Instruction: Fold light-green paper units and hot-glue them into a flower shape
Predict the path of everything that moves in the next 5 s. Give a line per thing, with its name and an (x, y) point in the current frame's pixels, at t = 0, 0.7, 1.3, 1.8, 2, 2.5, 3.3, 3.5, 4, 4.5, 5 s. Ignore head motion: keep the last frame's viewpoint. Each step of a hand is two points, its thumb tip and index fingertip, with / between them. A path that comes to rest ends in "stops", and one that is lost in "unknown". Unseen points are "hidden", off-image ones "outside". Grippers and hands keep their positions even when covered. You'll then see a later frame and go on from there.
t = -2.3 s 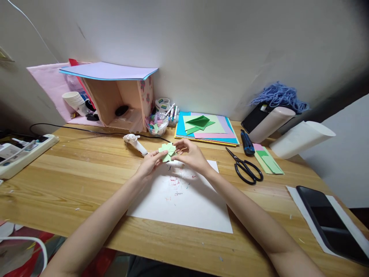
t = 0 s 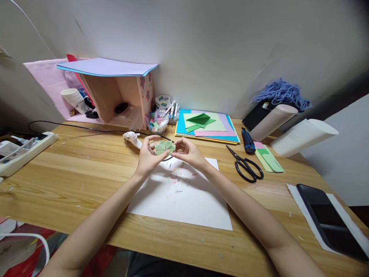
light-green folded paper flower: (165, 147) (169, 148) (171, 150) (172, 149) (170, 149) (170, 150) (172, 158) (171, 158) (174, 153) (177, 152) (174, 156)
left hand: (171, 151)/(160, 138) (169, 148)/(163, 140) (171, 153)/(165, 143) (172, 154)/(165, 144) (171, 154)/(164, 143) (171, 153)/(164, 143) (170, 151)/(164, 142) (166, 146)/(162, 143) (167, 147)/(163, 146) (169, 152)/(169, 156) (167, 146)/(165, 147)
right hand: (172, 156)/(175, 146) (173, 153)/(176, 150) (172, 157)/(178, 157) (173, 155)/(173, 156) (175, 152)/(175, 156) (173, 152)/(174, 156) (172, 154)/(173, 158) (172, 155)/(173, 159) (176, 150)/(178, 154) (178, 148)/(181, 152) (175, 153)/(176, 157)

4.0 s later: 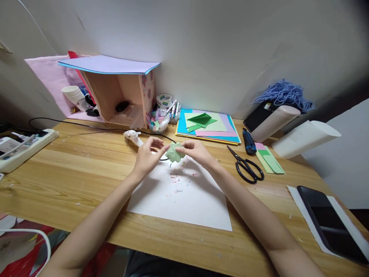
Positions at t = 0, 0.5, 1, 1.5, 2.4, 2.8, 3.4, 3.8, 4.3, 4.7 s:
light-green folded paper flower: (175, 152) (178, 151) (174, 156) (186, 159) stops
left hand: (168, 146)/(164, 145) (169, 151)/(170, 155) (168, 145)/(165, 146) (150, 134)/(149, 139) (172, 149)/(176, 153) (165, 144)/(175, 147) (165, 143)/(177, 147) (165, 143)/(177, 148) (164, 142)/(176, 147) (169, 146)/(170, 149)
right hand: (176, 149)/(178, 153) (178, 148)/(182, 152) (176, 153)/(177, 156) (187, 157)/(193, 160) (174, 151)/(173, 151) (179, 146)/(177, 146) (180, 145)/(178, 146) (180, 145)/(178, 146) (182, 141)/(182, 143) (185, 137)/(188, 140)

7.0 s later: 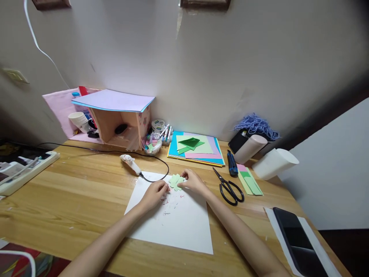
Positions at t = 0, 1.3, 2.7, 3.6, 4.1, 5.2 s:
light-green folded paper flower: (176, 182) (119, 191) (109, 189) (114, 187) stops
white hot glue gun: (130, 163) (130, 163) (130, 163) (130, 163) (131, 170) (123, 175)
left hand: (168, 184)/(169, 192) (119, 196)/(118, 184) (109, 194)/(104, 188) (110, 189)/(111, 191) stops
right hand: (179, 186)/(181, 178) (129, 191)/(126, 193) (138, 180)/(132, 180) (128, 169)/(129, 169) (130, 177)/(128, 176) (123, 181)/(129, 187)

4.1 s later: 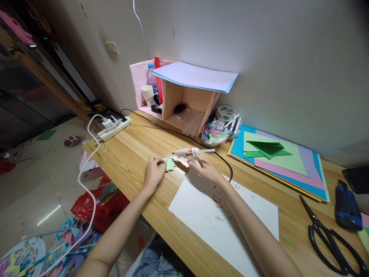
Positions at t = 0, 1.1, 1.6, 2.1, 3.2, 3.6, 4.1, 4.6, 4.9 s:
white hot glue gun: (191, 154) (183, 157) (183, 157) (183, 156) (185, 154) (186, 154) (187, 154) (188, 153) (192, 149)
right hand: (190, 161)/(186, 159) (183, 163)/(186, 170) (183, 162)/(184, 168) (183, 162)/(186, 168) (184, 162)/(185, 168) (185, 161)/(185, 167) (187, 160)/(185, 165) (188, 158)/(186, 165) (192, 154)/(189, 161)

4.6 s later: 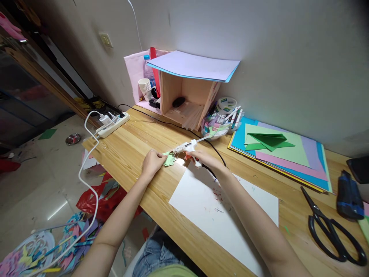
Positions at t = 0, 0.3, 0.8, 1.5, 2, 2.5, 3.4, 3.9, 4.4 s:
white hot glue gun: (187, 148) (191, 143) (194, 139) (190, 144) (190, 144) (187, 144) (195, 139) stops
left hand: (167, 155)/(163, 160) (167, 156)/(163, 161) (167, 156)/(161, 161) (165, 159)/(163, 161) (165, 159)/(163, 161) (165, 159)/(163, 154) (169, 165)/(169, 157) (168, 158)/(168, 155) (169, 157)/(167, 160)
right hand: (187, 153)/(186, 160) (191, 149)/(188, 156) (194, 145)/(191, 151) (189, 151)/(188, 150) (189, 151)/(188, 149) (188, 150)/(188, 150) (192, 146)/(193, 146) (191, 147)/(191, 147) (191, 148)/(192, 150)

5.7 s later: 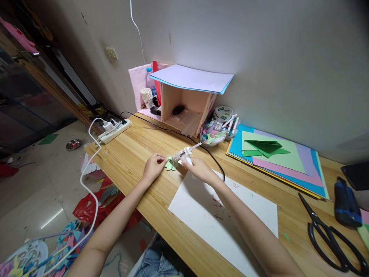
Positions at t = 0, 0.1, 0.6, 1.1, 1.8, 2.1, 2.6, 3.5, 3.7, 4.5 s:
white hot glue gun: (183, 155) (183, 155) (184, 155) (185, 155) (195, 147) (195, 146) (194, 147) (185, 154) stops
right hand: (183, 160)/(186, 168) (183, 160)/(185, 168) (183, 161)/(184, 167) (185, 161)/(186, 169) (195, 152)/(195, 160) (195, 152)/(195, 160) (194, 154)/(194, 161) (186, 161)/(188, 169) (185, 161)/(187, 169) (183, 161)/(184, 167)

